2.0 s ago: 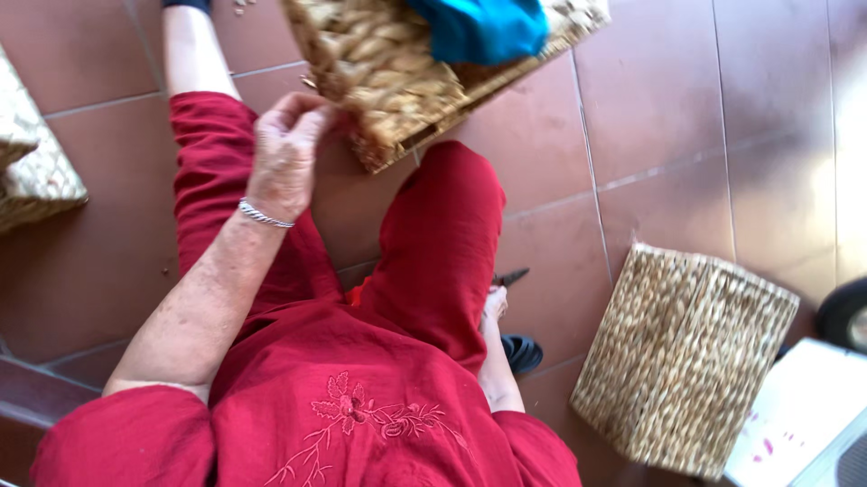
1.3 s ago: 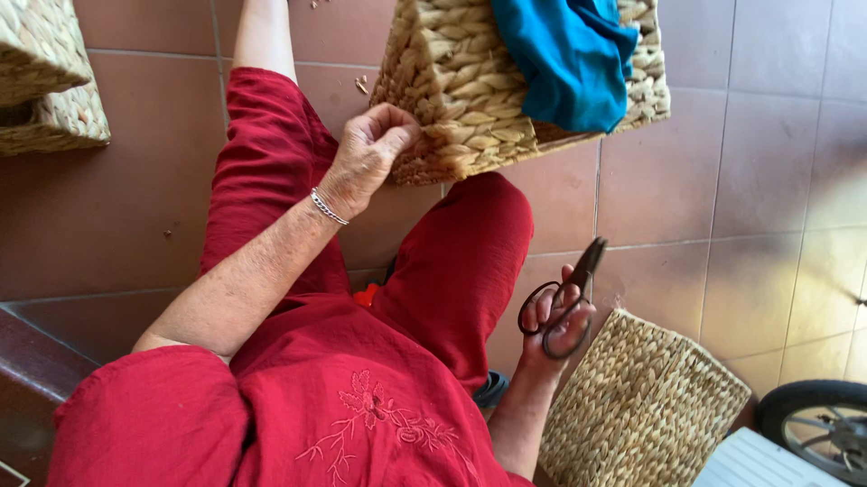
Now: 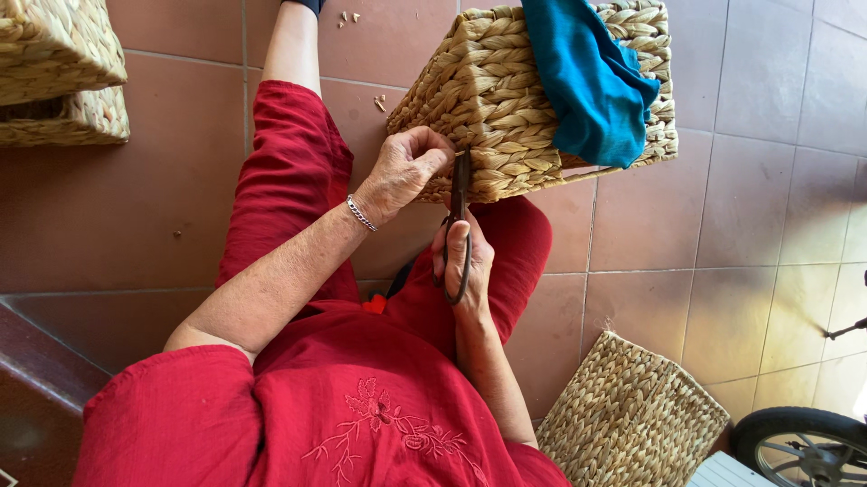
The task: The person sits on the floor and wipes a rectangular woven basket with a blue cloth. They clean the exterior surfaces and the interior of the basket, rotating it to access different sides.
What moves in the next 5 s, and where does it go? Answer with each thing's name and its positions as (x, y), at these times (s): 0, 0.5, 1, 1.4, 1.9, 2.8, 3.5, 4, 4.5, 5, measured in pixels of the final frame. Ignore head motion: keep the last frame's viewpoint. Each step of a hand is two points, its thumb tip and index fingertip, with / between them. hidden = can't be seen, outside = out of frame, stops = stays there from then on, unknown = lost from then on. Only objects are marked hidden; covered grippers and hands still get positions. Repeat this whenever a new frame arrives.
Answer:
rectangular woven basket: (528, 106) (528, 96) (514, 95) (514, 92) (513, 89) (525, 80) (519, 80) (545, 82) (527, 76) (525, 79)
blue cloth: (592, 84) (592, 84) (592, 84) (592, 84) (592, 84) (643, 18) (620, 37) (438, 11) (584, 24) (581, 19)
dark metal scissors: (458, 225) (445, 219) (514, 241) (524, 252) hidden hidden hidden hidden hidden hidden
left hand: (446, 153)/(450, 155) (424, 155)/(426, 146) (517, 169)/(518, 99) (515, 159)/(538, 133) (519, 151)/(545, 127) (470, 142)/(495, 76) (471, 130)/(481, 59) (458, 135)/(454, 54) (455, 127)/(462, 46) (460, 131)/(467, 55)
right hand: (465, 223)/(449, 196) (436, 223)/(439, 195) (526, 255)/(519, 205) (534, 230)/(525, 233) (576, 211)/(581, 209) (623, 51)/(666, 30) (617, 89)/(648, 57) (480, 78)/(498, 34) (579, 70)/(610, 43) (586, 77)/(611, 44)

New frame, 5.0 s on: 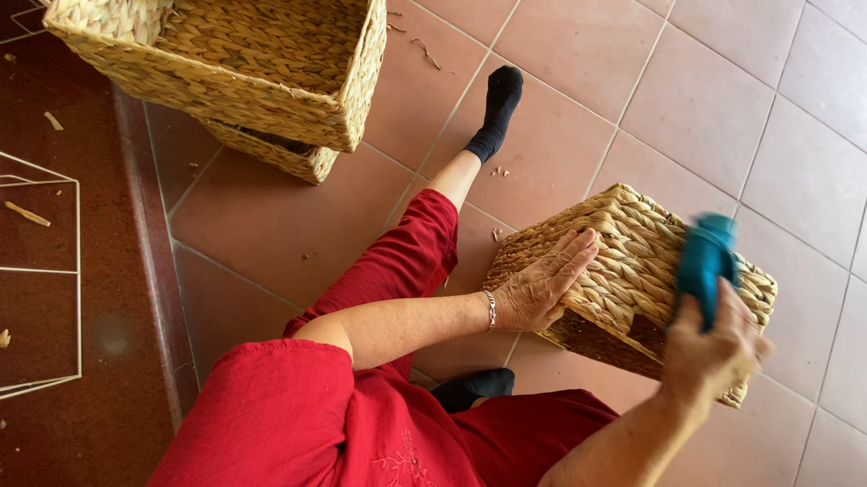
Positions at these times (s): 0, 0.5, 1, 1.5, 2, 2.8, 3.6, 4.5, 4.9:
rectangular woven basket: (637, 284) (659, 294) (645, 294) (587, 270) (512, 240) (520, 249) (598, 297) (522, 333) (528, 336)
blue cloth: (707, 264) (612, 224) (782, 349) (710, 342) (598, 289) (614, 303) (693, 420) (595, 396) (450, 300)
left hand: (562, 299)/(594, 247) (562, 286)/(584, 239) (565, 298)/(590, 258) (475, 274)/(499, 207) (513, 246)/(540, 171) (507, 261)/(543, 183) (481, 273)/(520, 217) (450, 319)/(450, 287) (439, 350)/(457, 305)
right hand: (693, 306)/(725, 289) (594, 264)/(622, 243) (759, 376)/(793, 372) (689, 364)/(704, 351) (580, 321)/(599, 308) (593, 320)/(617, 310) (686, 417)/(706, 419) (573, 379)/(605, 386) (425, 325)/(446, 292)

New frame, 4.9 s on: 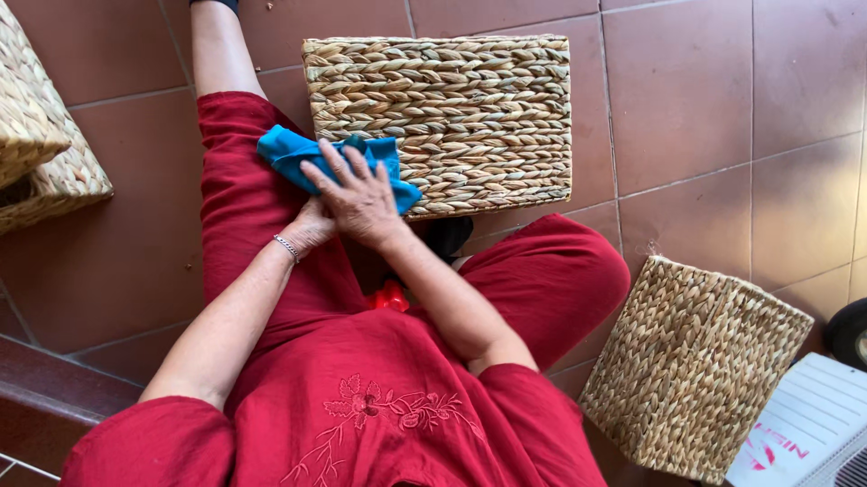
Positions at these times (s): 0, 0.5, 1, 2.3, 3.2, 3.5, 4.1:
blue cloth: (325, 162) (553, 76) (462, 29) (347, 190) (332, 152) (537, 49) (320, 108)
left hand: (370, 214)/(352, 157) (378, 216)/(331, 146) (379, 218)/(332, 144) (367, 216)/(374, 185) (378, 221)/(341, 142) (377, 220)/(332, 136) (373, 227)/(329, 148)
right hand: (328, 207)/(310, 160) (512, 85)/(564, 64) (490, 69)/(468, 13) (368, 232)/(346, 196) (342, 185)/(322, 151) (550, 84)/(554, 41) (345, 142)/(312, 112)

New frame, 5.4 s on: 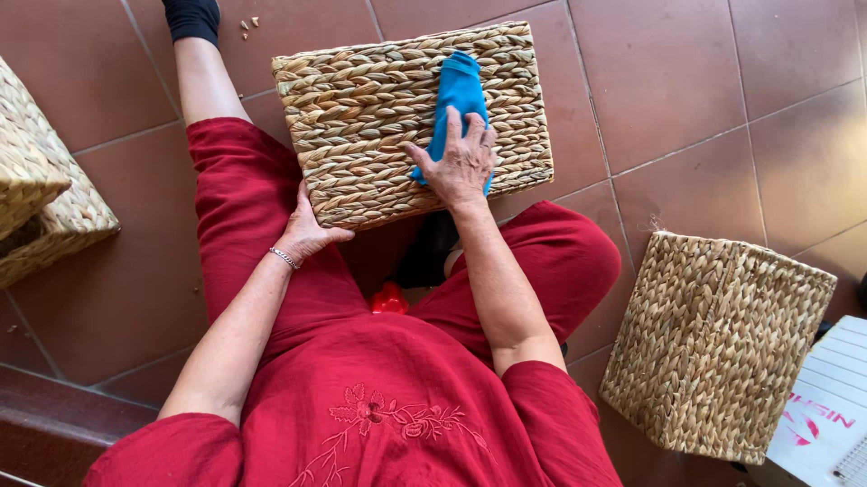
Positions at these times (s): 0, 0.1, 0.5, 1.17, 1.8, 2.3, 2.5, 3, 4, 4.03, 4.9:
blue cloth: (458, 108) (462, 108) (466, 125) (396, 145) (393, 154) (383, 158) (374, 159) (367, 161) (339, 178) (341, 177) (443, 102)
left hand: (357, 233)/(313, 165) (355, 232)/(311, 167) (364, 223)/(325, 176) (363, 171)/(359, 160) (351, 168)/(347, 159) (349, 164)/(352, 169) (349, 165)/(353, 169) (355, 174)/(358, 169) (337, 172)/(354, 171) (338, 171)/(358, 169) (317, 174)/(306, 154)
right hand: (416, 151)/(454, 107) (434, 143)/(467, 97) (501, 125)/(501, 102) (445, 132)/(467, 113) (447, 153)/(463, 117) (434, 147)/(443, 128) (400, 175)/(409, 150) (396, 177)/(409, 157) (370, 195)/(378, 163) (368, 196)/(378, 158) (431, 137)/(446, 96)

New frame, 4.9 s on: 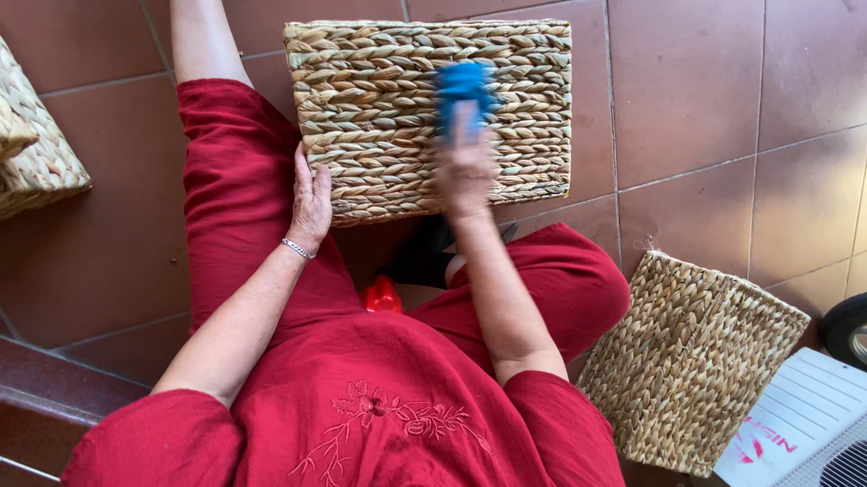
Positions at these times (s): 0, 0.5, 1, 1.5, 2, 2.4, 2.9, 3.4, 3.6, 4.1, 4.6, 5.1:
rectangular woven basket: (431, 119) (432, 117) (440, 115) (437, 114) (431, 121) (428, 121) (422, 140) (432, 82) (427, 37) (433, 87) (436, 85) (436, 80)
blue cloth: (463, 97) (547, 89) (289, 102) (539, 77) (531, 83) (532, 82) (579, 95) (614, 85) (615, 91) (512, 31) outside (283, 83)
left hand: (317, 156)/(307, 130) (332, 162)/(318, 141) (337, 167)/(320, 144) (377, 120)/(375, 95) (390, 99)/(388, 81) (381, 85)/(379, 66) (299, 53)/(261, 12) (271, 29)/(246, 29) (265, 71)/(230, 50) (314, 143)/(280, 108) (318, 135)/(287, 96) (311, 123)/(284, 82)
right hand: (444, 131)/(468, 93) (527, 109)/(570, 77) (320, 140)/(291, 103) (534, 125)/(559, 74) (520, 128)/(549, 79) (521, 125)/(552, 74) (578, 97)/(597, 79) (605, 90)/(615, 75) (609, 97)/(613, 79) (494, 71)/(541, 32) (500, 27)/outside (314, 124)/(311, 62)

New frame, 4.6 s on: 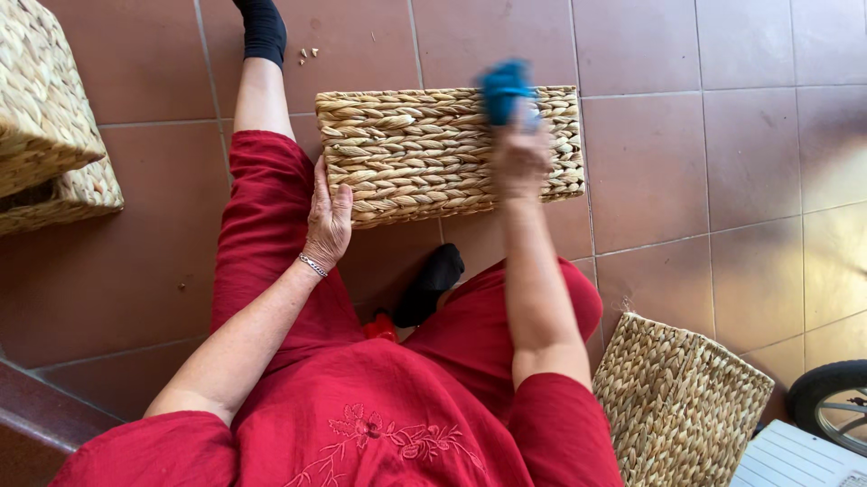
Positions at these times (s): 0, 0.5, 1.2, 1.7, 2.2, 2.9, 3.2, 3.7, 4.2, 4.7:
rectangular woven basket: (450, 153) (451, 149) (448, 132) (455, 134) (455, 134) (452, 132) (446, 127) (452, 129) (450, 132) (450, 149)
blue cloth: (508, 95) (329, 139) (485, 95) (424, 97) (461, 103) (430, 111) (583, 101) (363, 135) (522, 100) (366, 166)
left hand: (346, 184)/(324, 151) (343, 174)/(324, 140) (355, 152)/(325, 120) (357, 157)/(325, 126) (354, 158)/(321, 125) (354, 151)/(321, 119) (355, 151)/(323, 118) (352, 150)/(328, 123) (354, 152)/(320, 120) (340, 175)/(324, 144)
right hand: (501, 116)/(532, 84) (346, 174)/(356, 126) (473, 128)/(506, 91) (435, 138)/(448, 88) (446, 137)/(476, 103) (459, 146)/(437, 118) (555, 124)/(580, 103) (382, 169)/(381, 163) (517, 131)/(522, 125) (384, 196)/(400, 164)

